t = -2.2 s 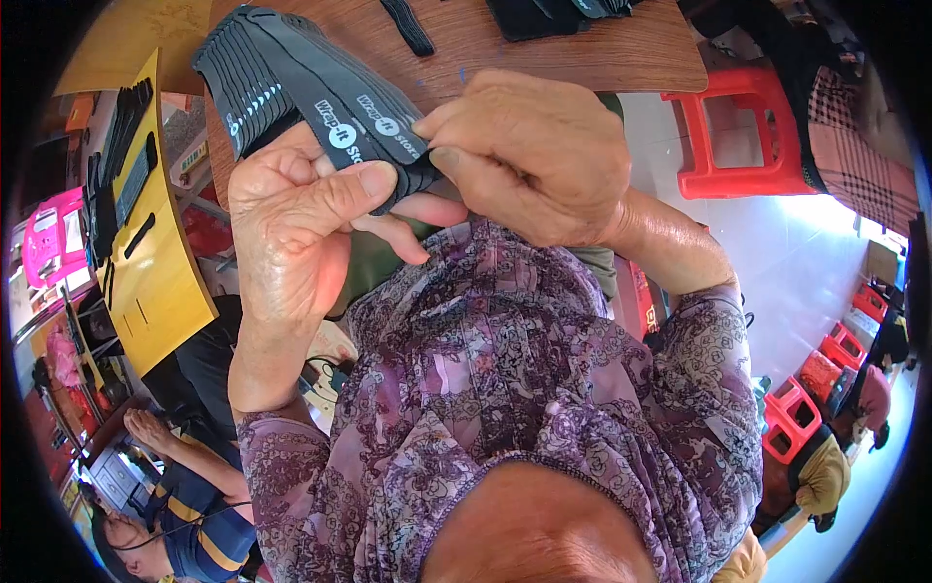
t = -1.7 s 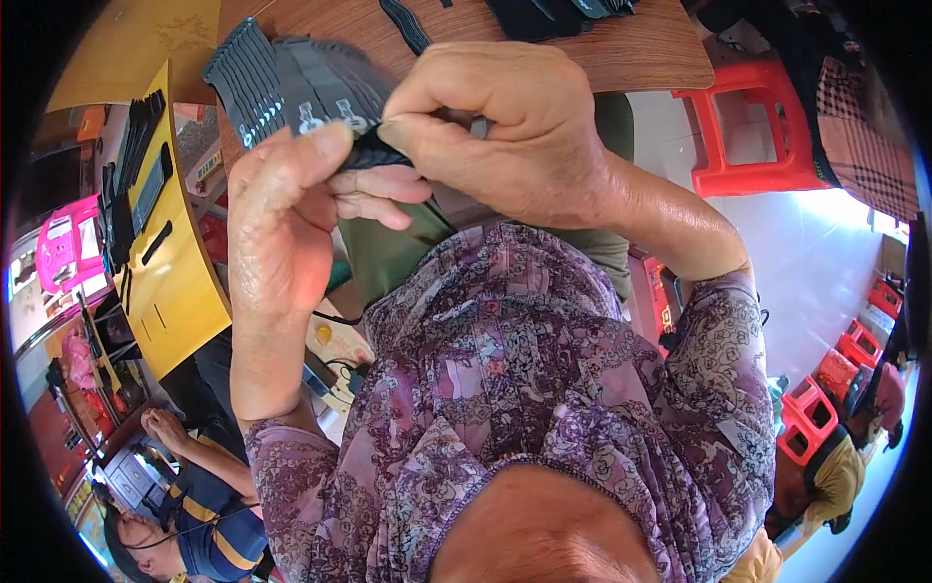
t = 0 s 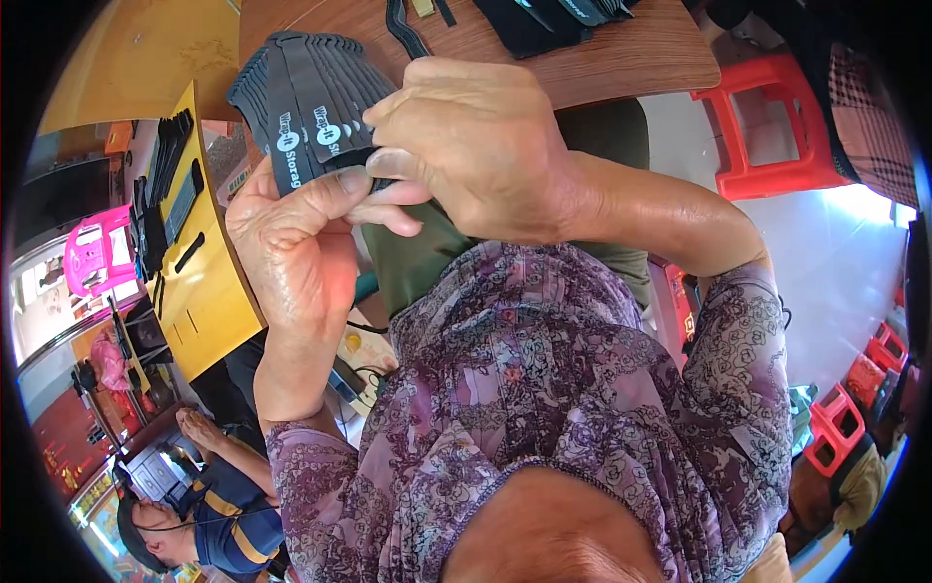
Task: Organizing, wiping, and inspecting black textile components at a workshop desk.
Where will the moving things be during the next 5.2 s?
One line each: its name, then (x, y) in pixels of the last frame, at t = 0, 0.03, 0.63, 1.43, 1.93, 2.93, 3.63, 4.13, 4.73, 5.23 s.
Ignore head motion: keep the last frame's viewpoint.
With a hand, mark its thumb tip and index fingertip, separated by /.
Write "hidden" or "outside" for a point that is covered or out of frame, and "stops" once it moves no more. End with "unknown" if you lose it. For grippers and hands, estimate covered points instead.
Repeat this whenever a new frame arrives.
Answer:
sheet of overlapping black logo straps: (294, 114) (294, 114) (291, 113) (279, 95) (285, 91) (290, 82) (299, 94) (320, 149) (294, 160) (430, 31)
sheet of overlapping black logo straps: (338, 102) (337, 102) (325, 98) (315, 73) (330, 70) (329, 67) (335, 80) (365, 131) (327, 125) (456, 19)
left hand: (353, 173)/(352, 127) (352, 171)/(351, 127) (329, 137)/(343, 110) (342, 135)/(358, 114) (336, 143)/(358, 184) (349, 126)/(368, 116) (291, 173)/(345, 111) (329, 252)/(338, 203) (315, 199)/(329, 147) (448, 147)/(425, 72)
right hand: (388, 166)/(391, 142) (386, 162)/(389, 142) (356, 133)/(355, 128) (337, 91)/(369, 98) (359, 172)/(405, 126) (339, 95)/(390, 111) (335, 147)/(395, 141) (365, 264)/(400, 234) (341, 159)/(412, 159) (460, 43)/(520, 61)

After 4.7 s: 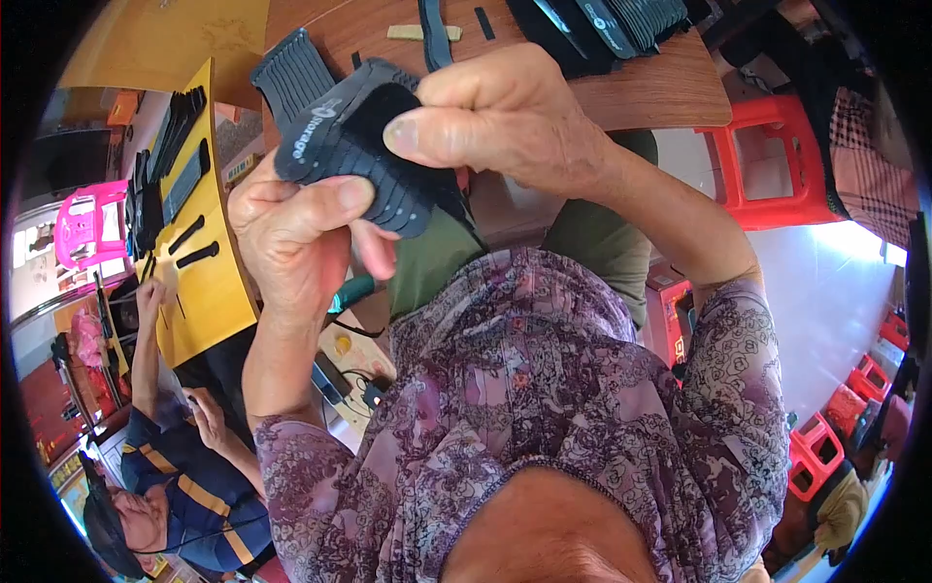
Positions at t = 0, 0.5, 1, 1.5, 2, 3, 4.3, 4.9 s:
sheet of overlapping black logo straps: (349, 146) (515, 48) outside (630, 15) (648, 39) (689, 43) (436, 248) (461, 243)
sheet of overlapping black logo straps: (390, 117) (541, 41) outside (630, 15) (648, 39) (689, 43) (436, 248) (461, 243)
narrow black strap: (434, 32) (452, 23) (463, 19) (470, 16) outside outside outside outside
left hand: (369, 189)/(379, 140) (479, 159)/(469, 82) (445, 20)/(467, 40) (480, 3)/(486, 16) outside outside (440, 214)/(462, 137) (469, 192)/(493, 149)
right hand: (407, 152)/(469, 165) (545, 66)/(589, 92) (757, 24)/outside (755, 53)/(743, 29) (738, 116)/(725, 80) (802, 80)/(793, 67) (432, 58)/(411, 90) (462, 68)/(447, 98)

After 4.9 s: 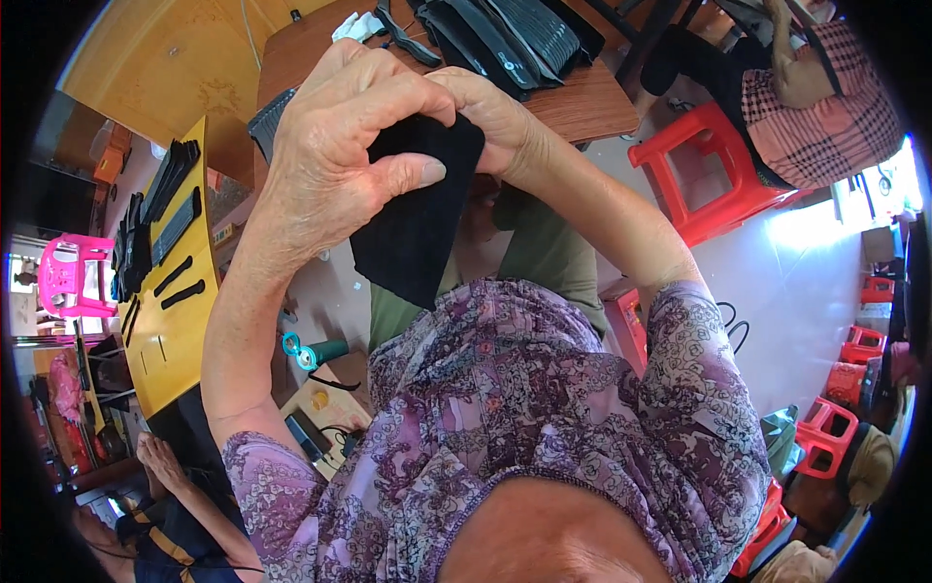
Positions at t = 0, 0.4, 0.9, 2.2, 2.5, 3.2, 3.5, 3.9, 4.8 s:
sheet of overlapping black logo straps: (415, 211) (398, 200) (363, 222) (375, 209) (384, 197) (399, 189) (395, 199) (400, 198) (393, 207)
sheet of overlapping black logo straps: (415, 211) (405, 207) (373, 228) (381, 230) (389, 218) (404, 213) (400, 221) (405, 219) (398, 226)
left hand: (417, 165)/(428, 119) (376, 197)/(356, 166) (328, 162)/(315, 148) (289, 226)/(294, 205) (314, 236)/(319, 220) (299, 218)/(317, 201) (303, 221)/(323, 205) stops
right hand: (410, 94)/(401, 114) (370, 124)/(385, 155) (334, 152)/(346, 181) (361, 294)/(341, 263) (381, 295)/(352, 269) (384, 301)/(357, 279) (368, 247)/(348, 221) (377, 258)/(348, 212) (368, 254)/(347, 214)

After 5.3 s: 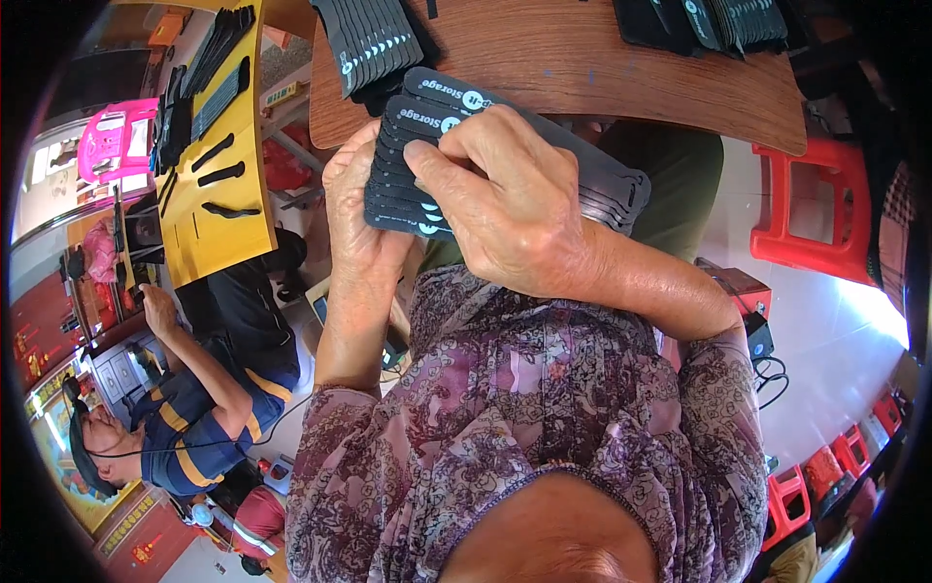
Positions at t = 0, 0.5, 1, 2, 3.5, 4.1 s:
left hand: (378, 136)/(405, 119) (378, 140)/(405, 115) (384, 138)/(411, 118) (398, 129)/(422, 108) (391, 121)/(414, 105) (389, 126)/(413, 110)
right hand: (451, 201)/(437, 158) (436, 139)/(442, 132) (435, 152)/(445, 134) (442, 151)/(445, 134) (427, 165)/(454, 141) (419, 180)/(448, 143)

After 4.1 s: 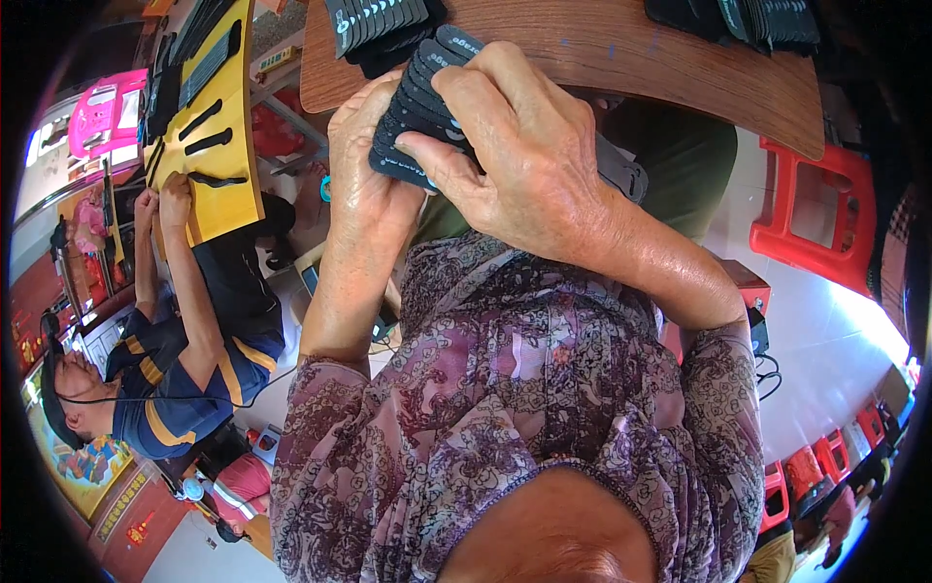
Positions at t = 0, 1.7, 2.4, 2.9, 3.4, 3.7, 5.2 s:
sheet of overlapping black logo straps: (502, 124) (549, 151) (499, 124) (512, 158) (504, 196) (493, 157) (480, 188)
sheet of overlapping black logo straps: (502, 143) (565, 159) (508, 146) (525, 179) (546, 222) (523, 195) (606, 186)
left hand: (390, 87)/(417, 72) (392, 112)/(393, 127) (453, 120)/(433, 141) (482, 205)/(475, 201) (486, 250)/(492, 223) (454, 229)/(473, 165) (429, 225)/(429, 218)
right hand: (421, 147)/(455, 107) (556, 150)/(561, 169) (473, 172)/(496, 181) (494, 209)/(502, 200) (583, 225)/(575, 230) (594, 223)/(596, 184) (647, 191)/(649, 200)

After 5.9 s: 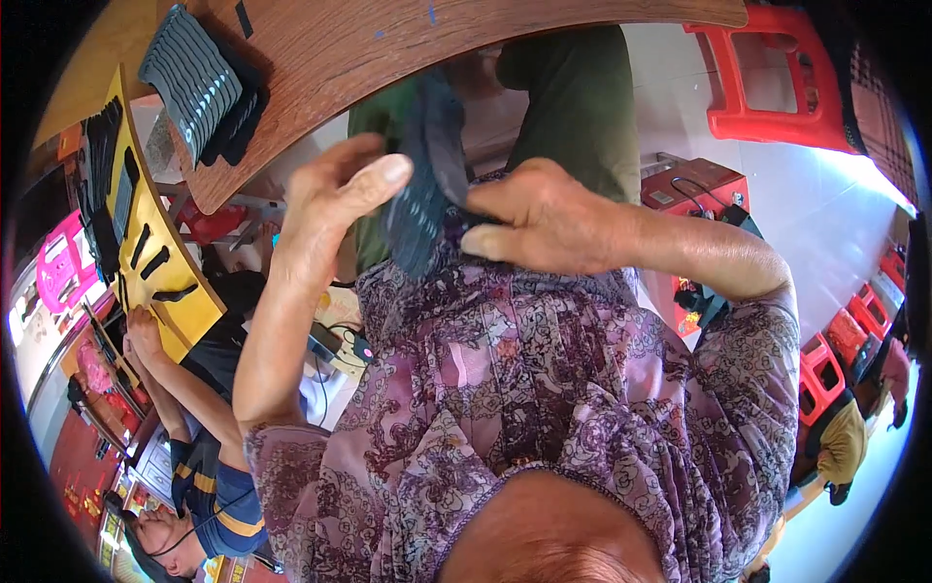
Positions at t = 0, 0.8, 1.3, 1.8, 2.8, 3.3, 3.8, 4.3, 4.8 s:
sheet of overlapping black logo straps: (411, 182) (404, 197) (423, 250) (324, 169) (83, 148) (186, 214) (198, 198) (216, 194) (251, 152)
sheet of overlapping black logo straps: (451, 168) (470, 172) (557, 232) (635, 122) outside outside (329, 31) outside outside
left hand: (399, 171)/(374, 146) (411, 214)/(423, 183) (389, 342)/(344, 334) (324, 292)/(311, 250) (151, 246)/(112, 172) (208, 178)/(256, 204) (201, 173)/(261, 204) (239, 179)/(291, 205) (247, 175)/(312, 179)
right hand: (480, 241)/(493, 225) (519, 214)/(541, 192) (624, 204)/(634, 186) (717, 167)/(702, 153) (641, 38)/outside (544, 52)/(421, 86) (486, 74)/(415, 71) (467, 61)/(449, 44) (459, 86)/(459, 49)

